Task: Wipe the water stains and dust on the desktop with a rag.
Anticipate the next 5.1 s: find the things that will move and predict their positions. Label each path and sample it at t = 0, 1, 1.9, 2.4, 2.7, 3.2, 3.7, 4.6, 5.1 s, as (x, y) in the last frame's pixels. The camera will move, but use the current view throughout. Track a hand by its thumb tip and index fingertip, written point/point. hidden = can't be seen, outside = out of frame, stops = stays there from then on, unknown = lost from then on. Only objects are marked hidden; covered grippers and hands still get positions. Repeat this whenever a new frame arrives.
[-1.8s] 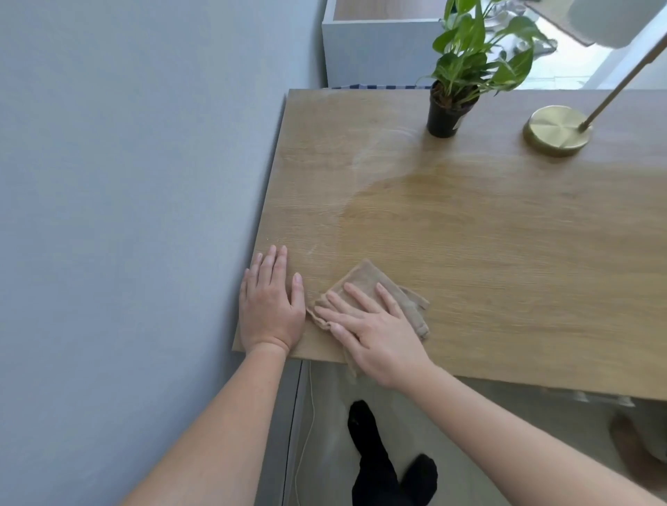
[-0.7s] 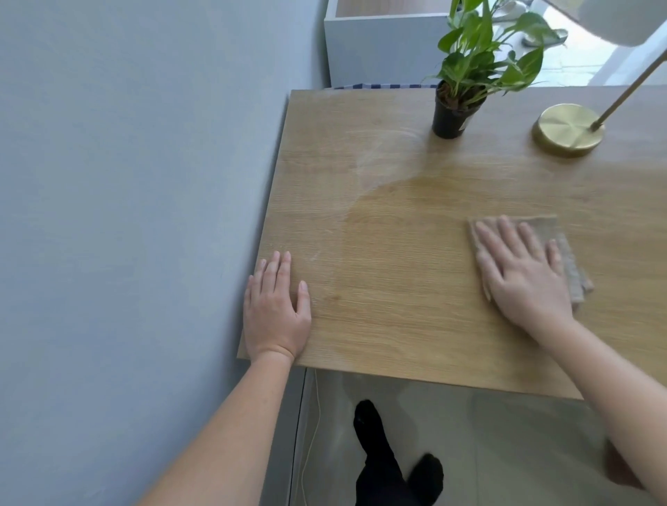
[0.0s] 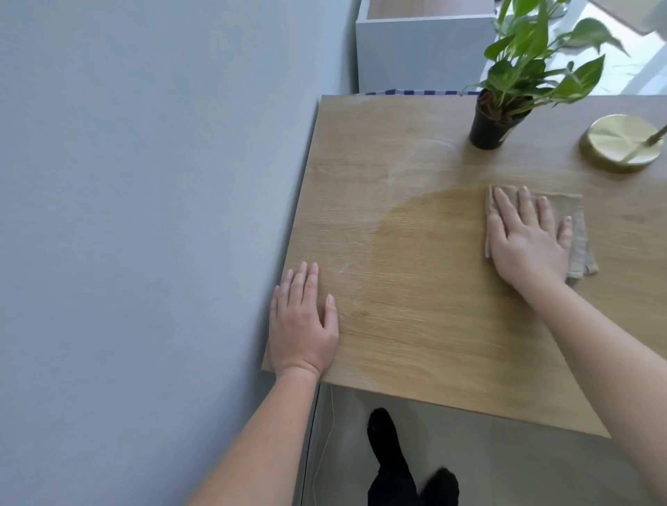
beige folded rag: (537, 234) (451, 236) (475, 276) (430, 347) (428, 351) (427, 345) (350, 338) (314, 290) (309, 344)
left hand: (326, 297)/(310, 266) (318, 297)/(309, 265) (320, 298)/(310, 266) (319, 297)/(309, 266) (325, 302)/(309, 273) (462, 337)/(441, 292) (377, 327)/(356, 288) (341, 278)/(328, 242) (338, 336)/(322, 297)
right hand: (495, 214)/(499, 191) (410, 225)/(414, 199) (433, 266)/(437, 235) (386, 345)/(388, 307) (438, 344)/(427, 303) (503, 326)/(505, 290) (497, 325)/(500, 285) (441, 267)/(449, 234) (441, 268)/(449, 235)

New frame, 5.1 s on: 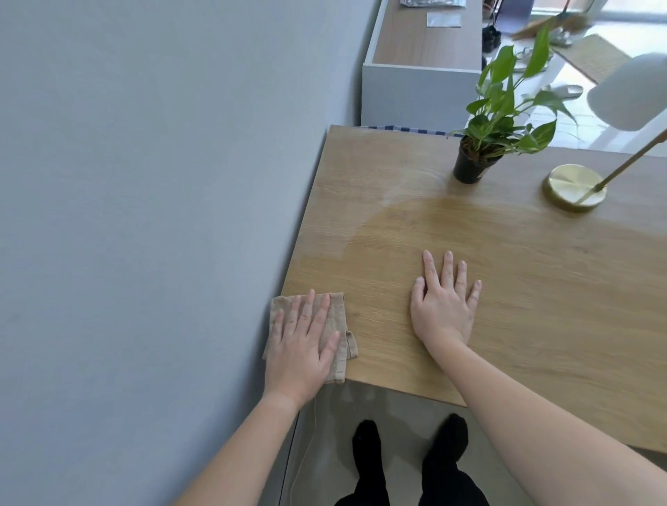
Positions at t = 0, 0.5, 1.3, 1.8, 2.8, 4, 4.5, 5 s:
beige folded rag: (307, 336) (311, 317) (327, 224) (338, 174) (350, 158) (382, 228) (401, 143) (406, 166)
left hand: (333, 331)/(321, 296) (343, 316)/(327, 283) (357, 223)/(345, 198) (362, 171)/(351, 150) (375, 157)/(364, 138) (404, 226)/(395, 201) (422, 136)/(415, 121) (430, 165)/(423, 145)
right hand: (424, 279)/(431, 252) (421, 278)/(431, 251) (411, 262)/(415, 234) (409, 258)/(410, 228) (416, 252)/(417, 224) (482, 258)/(485, 231) stops

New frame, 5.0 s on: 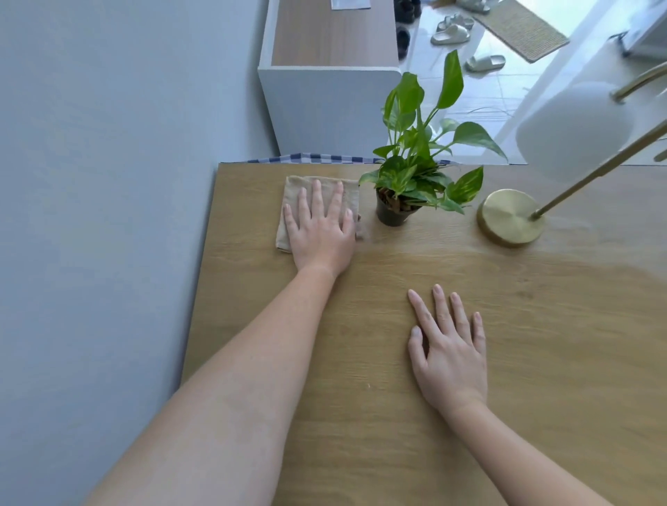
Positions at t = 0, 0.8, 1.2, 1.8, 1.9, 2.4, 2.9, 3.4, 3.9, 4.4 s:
beige folded rag: (319, 214) (335, 239) (325, 179) (294, 242) (283, 265) (222, 413) (211, 501) (217, 389) (235, 222) (265, 236)
left hand: (346, 211)/(335, 183) (363, 232)/(349, 203) (354, 179)/(342, 151) (322, 237)/(309, 208) (312, 261)/(299, 230) (254, 406)/(239, 365) (247, 488)/(228, 442) (247, 377)/(229, 338) (261, 215)/(248, 189) (293, 229)/(278, 202)
right hand: (418, 330)/(417, 292) (420, 330)/(420, 291) (421, 331)/(420, 291) (419, 330)/(417, 292) (417, 329)/(418, 291) (386, 367)/(391, 326) (393, 414)/(388, 369) (408, 355)/(402, 317) (406, 352)/(399, 313) (410, 341)/(403, 304)

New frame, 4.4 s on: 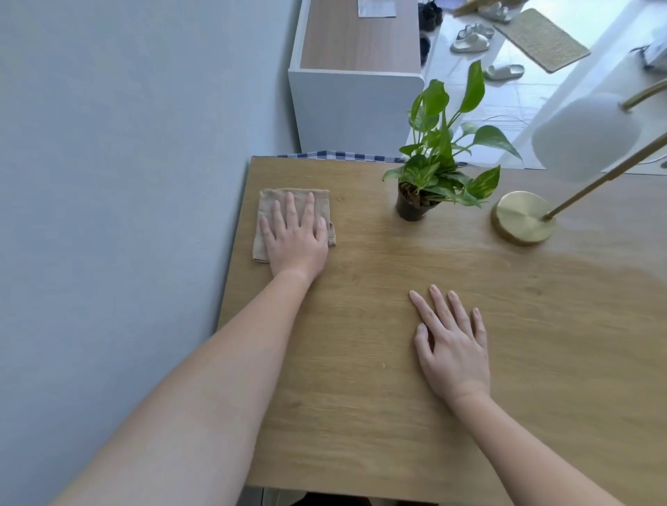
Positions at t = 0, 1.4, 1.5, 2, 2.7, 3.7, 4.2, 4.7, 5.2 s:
beige folded rag: (293, 224) (506, 407) (504, 404) (544, 427) (460, 435) (657, 493) outside outside outside
left hand: (319, 219)/(306, 194) (488, 385)/(471, 345) (416, 375)/(401, 340) (356, 382)/(342, 345) (356, 381)/(344, 346) (446, 377)/(429, 339) (529, 319)/(506, 284) (536, 305)/(513, 273) (532, 304)/(511, 271)
right hand: (423, 327)/(418, 292) (573, 394)/(574, 355) (542, 393)/(548, 351) (506, 415)/(501, 375) (423, 424)/(423, 383) (610, 471)/(605, 427) outside outside outside

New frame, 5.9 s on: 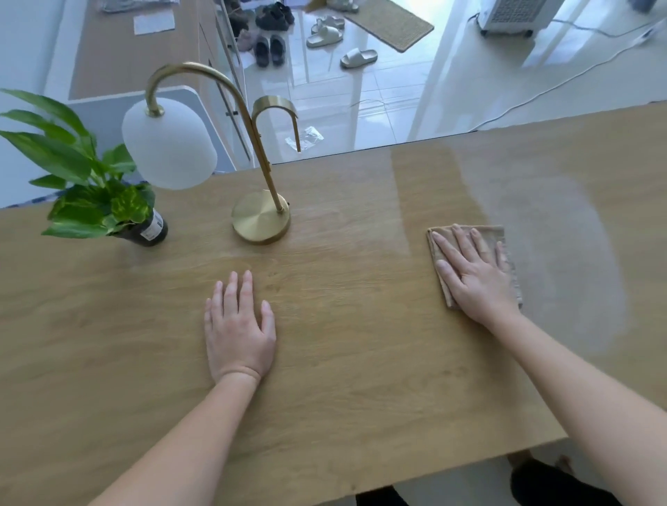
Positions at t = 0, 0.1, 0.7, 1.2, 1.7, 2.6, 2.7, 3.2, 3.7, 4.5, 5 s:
beige folded rag: (473, 266) (487, 299) (514, 382) (495, 266) (470, 159) (542, 345) (550, 380) (487, 382) (399, 209) (372, 256) (374, 306)
right hand: (441, 261)/(436, 235) (454, 294)/(449, 263) (478, 372)/(473, 335) (463, 260)/(456, 234) (440, 154)/(438, 136) (506, 336)/(500, 304) (514, 370)/(511, 334) (451, 369)/(451, 332) (368, 206)/(365, 182) (338, 253)/(338, 223) (341, 302)/(337, 271)

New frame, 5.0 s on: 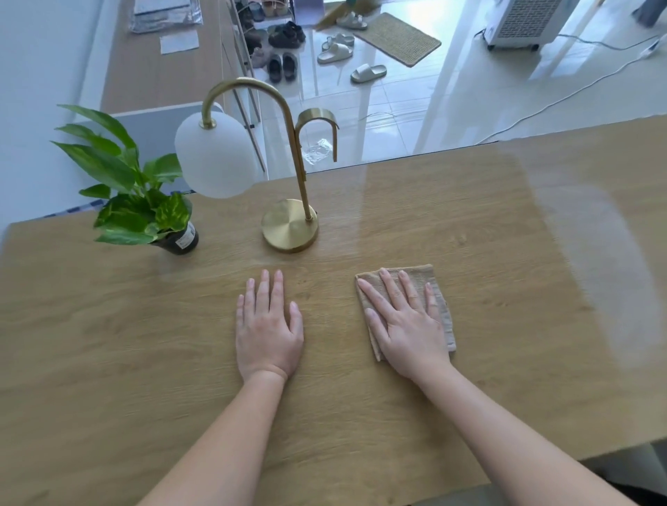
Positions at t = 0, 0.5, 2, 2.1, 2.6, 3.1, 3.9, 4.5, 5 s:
beige folded rag: (404, 312) (372, 188) (255, 308) (228, 304) (232, 315) (426, 324) (526, 391) (516, 363) (377, 328)
left hand: (291, 304)/(274, 275) (290, 302)/(275, 271) (135, 367)/(119, 338) (134, 367)/(116, 338) (133, 370)/(118, 346) (346, 352)/(329, 316) (416, 325)/(399, 288) (372, 347)/(368, 307) (223, 388)/(219, 349)
right hand: (371, 308)/(366, 278) (342, 178)/(343, 161) (218, 303)/(222, 271) (188, 303)/(192, 273) (194, 323)/(189, 295) (393, 320)/(387, 290) (487, 371)/(492, 337) (486, 335)/(493, 306) (342, 313)/(351, 280)

